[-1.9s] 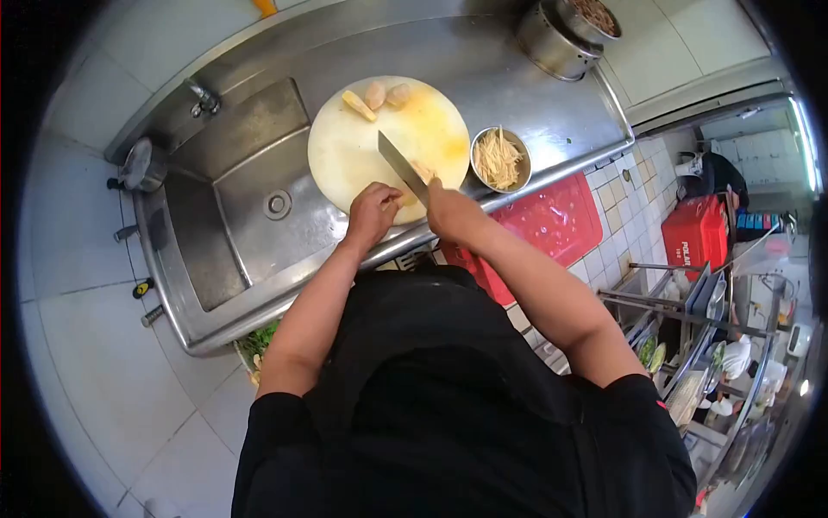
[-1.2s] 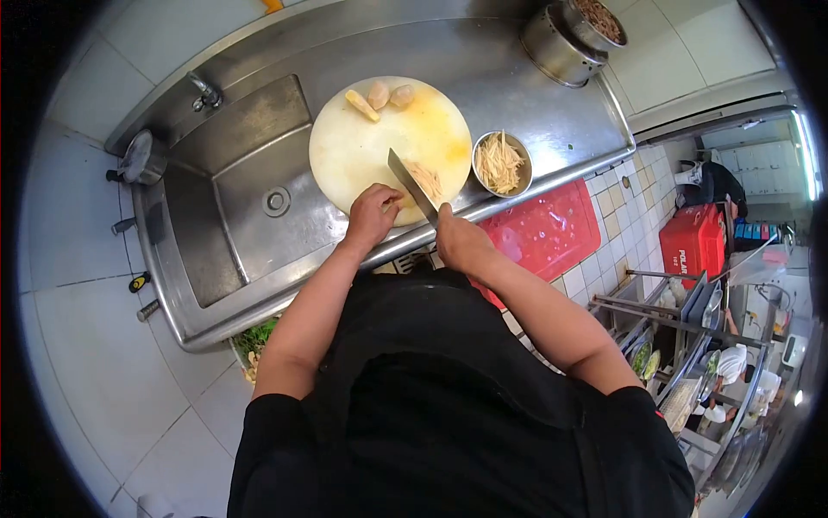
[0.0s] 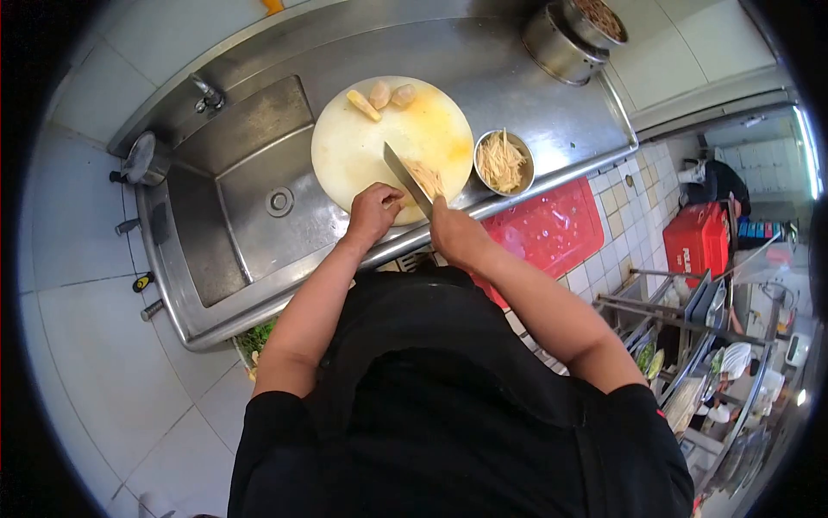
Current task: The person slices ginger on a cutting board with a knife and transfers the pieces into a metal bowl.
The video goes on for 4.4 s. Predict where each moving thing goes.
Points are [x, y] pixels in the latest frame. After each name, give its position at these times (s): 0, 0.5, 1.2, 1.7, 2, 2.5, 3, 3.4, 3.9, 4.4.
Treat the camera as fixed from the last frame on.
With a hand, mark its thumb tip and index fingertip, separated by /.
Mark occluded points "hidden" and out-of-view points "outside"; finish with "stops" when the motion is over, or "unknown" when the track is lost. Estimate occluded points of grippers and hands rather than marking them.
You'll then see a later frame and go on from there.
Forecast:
right hand: [444, 224]/[446, 216] [438, 206]/[438, 194] [440, 216]/[443, 205] [438, 217]/[441, 206] [439, 212]/[441, 203] [442, 220]/[444, 210] [449, 237]/[451, 227] [440, 235]/[443, 226] [442, 221]/[443, 215] [435, 215]/[438, 208]

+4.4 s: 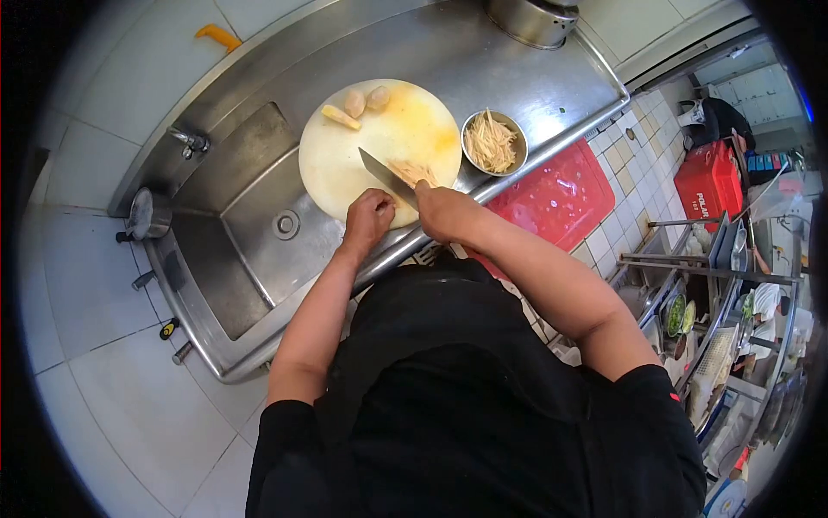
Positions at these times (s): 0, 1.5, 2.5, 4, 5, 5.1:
steel cleaver: [388, 177] [391, 182] [405, 200] [423, 166] [461, 201] [474, 182]
left hand: [392, 205]/[392, 201] [392, 205]/[392, 199] [392, 204]/[390, 199] [381, 193]/[380, 187] [405, 168]/[376, 144] [424, 177]/[393, 148]
right hand: [430, 211]/[433, 204] [434, 214]/[436, 207] [445, 233]/[448, 227] [468, 210]/[473, 196] [512, 242]/[519, 228] [504, 226]/[509, 219]

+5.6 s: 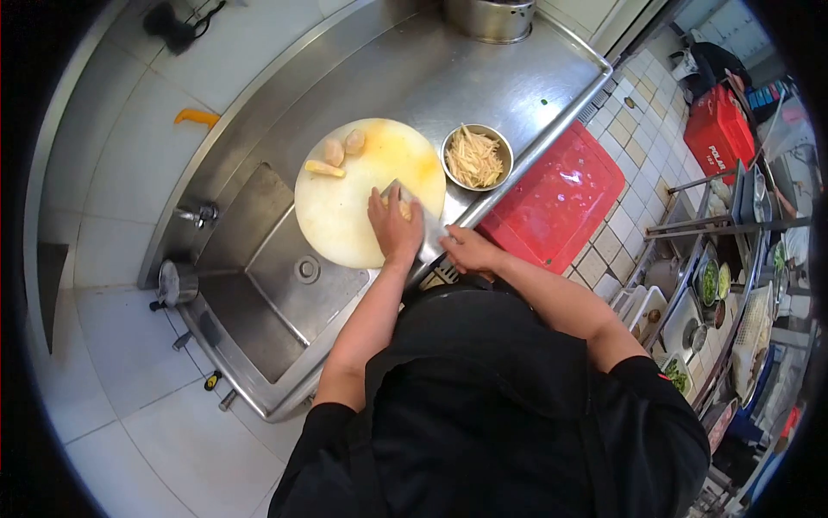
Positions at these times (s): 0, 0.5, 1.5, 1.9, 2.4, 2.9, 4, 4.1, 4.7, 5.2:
steel cleaver: [424, 225] [465, 192] [562, 164] [603, 182] [569, 202] [427, 213] [407, 227] [410, 226] [408, 226] [394, 213]
bunch of thin ginger strips: [405, 210] [441, 174] [472, 161] hidden hidden hidden hidden hidden hidden hidden
long peeled ginger piece: [325, 168] [325, 168] [325, 168] [325, 168] [338, 193] [391, 224] [388, 237] stops
left hand: [423, 204]/[398, 185] [455, 165]/[445, 153] [477, 156]/[480, 149] [367, 138]/[362, 129] [338, 201]/[331, 192] [400, 230]/[383, 218] [402, 241]/[392, 220] stops
right hand: [441, 239]/[443, 245] [472, 219]/[474, 227] [567, 200]/[562, 205] [609, 218]/[604, 220] [578, 239]/[574, 240] [462, 243]/[460, 235] [453, 277]/[453, 263] [455, 278]/[454, 264] [454, 277]/[453, 265] [436, 255]/[438, 246]

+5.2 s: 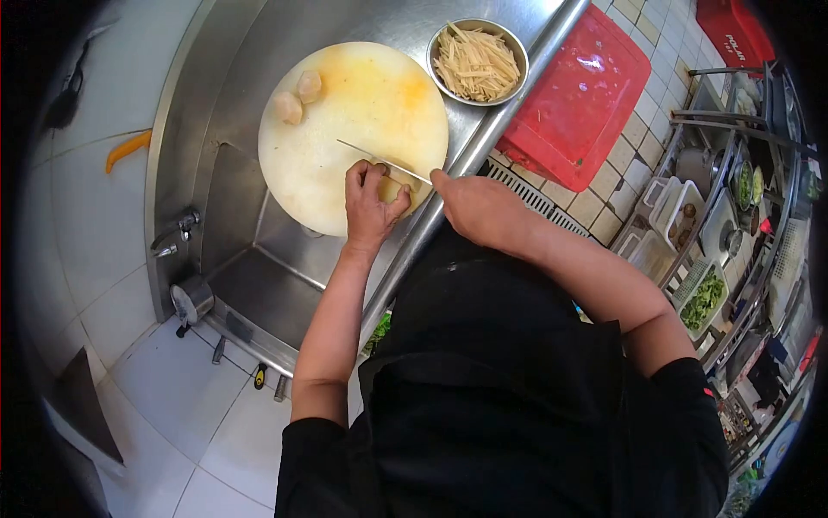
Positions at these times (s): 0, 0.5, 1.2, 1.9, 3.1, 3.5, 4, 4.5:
steel cleaver: [386, 162] [402, 172] [385, 157] [394, 166] [381, 160] [384, 156] [397, 166] [383, 157]
right hand: [452, 203]/[452, 190] [478, 221]/[477, 207] [455, 195]/[453, 184] [464, 207]/[465, 192] [451, 195]/[449, 183] [447, 195]/[452, 181] [460, 205]/[463, 189] [444, 190]/[446, 174]

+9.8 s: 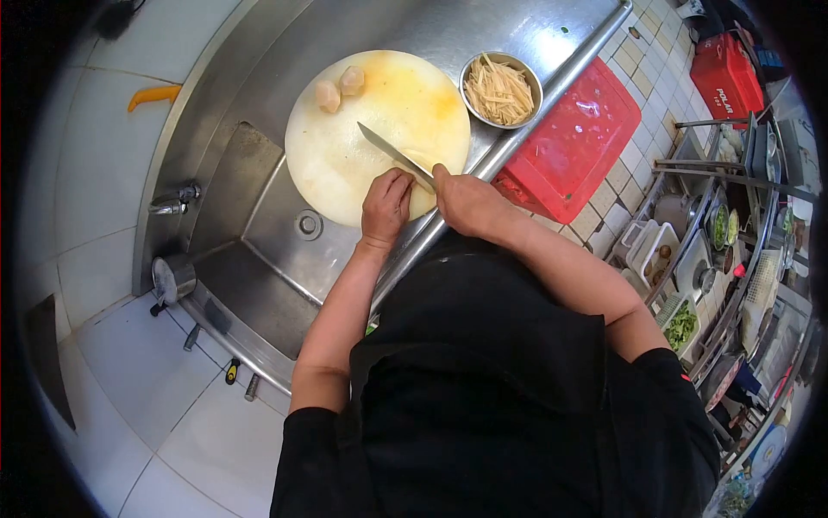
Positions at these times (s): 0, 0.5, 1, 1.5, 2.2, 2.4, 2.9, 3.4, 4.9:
steel cleaver: [395, 153] [404, 154] [410, 162] [402, 157] [409, 161] [410, 161] [418, 167] [406, 160] [404, 159]
right hand: [449, 193]/[448, 183] [451, 196]/[460, 188] [460, 206]/[466, 195] [454, 196]/[457, 188] [457, 198]/[459, 192] [460, 197]/[461, 190] [466, 210]/[471, 196] [453, 200]/[460, 190] [455, 198]/[460, 190]

